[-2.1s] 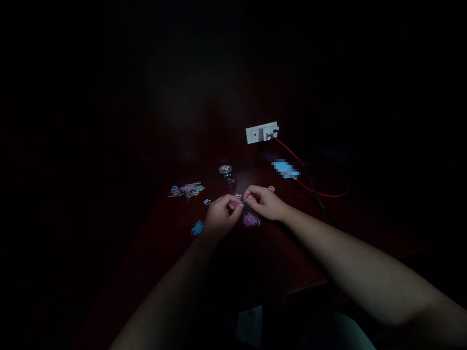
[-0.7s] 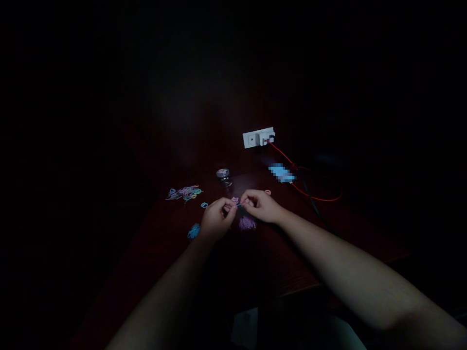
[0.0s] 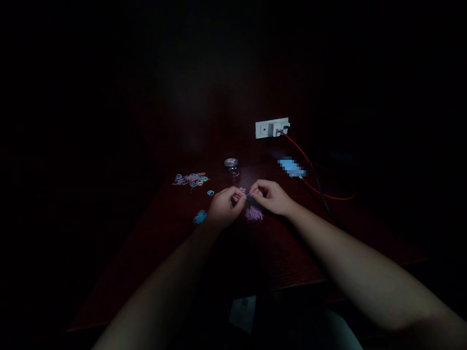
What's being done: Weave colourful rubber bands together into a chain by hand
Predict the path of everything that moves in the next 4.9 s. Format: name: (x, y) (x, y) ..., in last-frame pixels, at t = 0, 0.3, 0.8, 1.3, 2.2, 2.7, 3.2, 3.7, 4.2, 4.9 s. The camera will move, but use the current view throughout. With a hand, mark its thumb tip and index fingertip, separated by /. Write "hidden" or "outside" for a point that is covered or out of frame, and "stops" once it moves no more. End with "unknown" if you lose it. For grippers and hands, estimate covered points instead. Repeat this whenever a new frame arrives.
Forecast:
right hand: (250, 196)/(252, 196) (251, 197)/(253, 196) (252, 196)/(254, 197) (251, 197)/(253, 198) (251, 198)/(253, 199) (252, 195)/(254, 196) (250, 199)/(250, 195) (250, 196)/(250, 198) (251, 193)/(251, 196) (255, 187)/(257, 191)

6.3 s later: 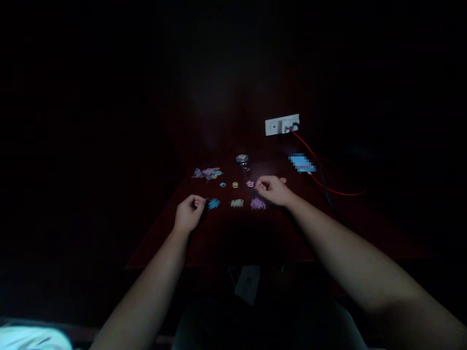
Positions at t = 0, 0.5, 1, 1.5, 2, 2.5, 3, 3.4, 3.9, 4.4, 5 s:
left hand: (205, 201)/(205, 202) (203, 205)/(203, 206) (208, 201)/(206, 205) (209, 189)/(207, 186) (208, 184)/(209, 182) (204, 182)/(205, 181) (202, 180)/(205, 179) (200, 180)/(205, 179) (226, 173)/(224, 168) (247, 185)/(247, 179) (248, 187)/(249, 182)
right hand: (256, 190)/(258, 191) (260, 187)/(263, 189) (259, 188)/(263, 190) (256, 190)/(260, 193) (256, 189)/(261, 192) (259, 188)/(263, 191) (258, 188)/(264, 191) (258, 188)/(263, 191) (254, 189)/(255, 189) (253, 185)/(252, 182) (253, 187)/(254, 189)

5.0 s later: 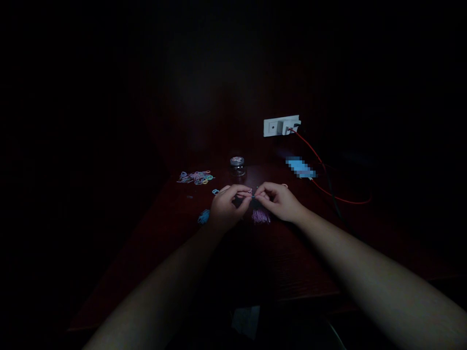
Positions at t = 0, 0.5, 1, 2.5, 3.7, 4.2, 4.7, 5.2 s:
rubber band chain: (253, 196) (253, 196) (253, 195) (255, 194) (254, 200) (254, 199) (254, 199) (261, 188)
left hand: (250, 197)/(250, 191) (248, 197)/(250, 192) (246, 198)/(249, 191) (246, 198)/(247, 199) stops
right hand: (256, 197)/(256, 199) (256, 196)/(258, 199) (258, 194)/(260, 198) (260, 193)/(262, 195) (258, 201)/(260, 200) (258, 201)/(258, 200) (256, 199)/(258, 201) (269, 181)/(271, 184)

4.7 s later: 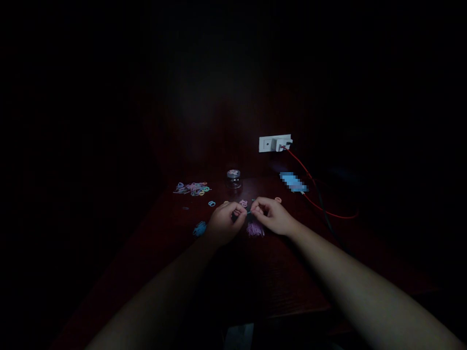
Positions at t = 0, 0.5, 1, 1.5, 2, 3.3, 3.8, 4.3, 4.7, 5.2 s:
rubber band chain: (249, 212) (256, 201) (250, 205) (249, 210) (249, 211) (255, 208) stops
left hand: (244, 213)/(245, 215) (242, 210)/(243, 212) (241, 210)/(242, 211) (243, 212)/(243, 213) (243, 212)/(243, 213) (210, 213)/(210, 213) (194, 227)/(194, 227) (179, 217)/(181, 212) (186, 214)/(188, 208) (184, 214)/(186, 211)
right hand: (251, 212)/(253, 214) (264, 195)/(265, 198) (255, 203)/(257, 205) (253, 207)/(254, 210) (252, 211)/(254, 212) (255, 207)/(256, 209) stops

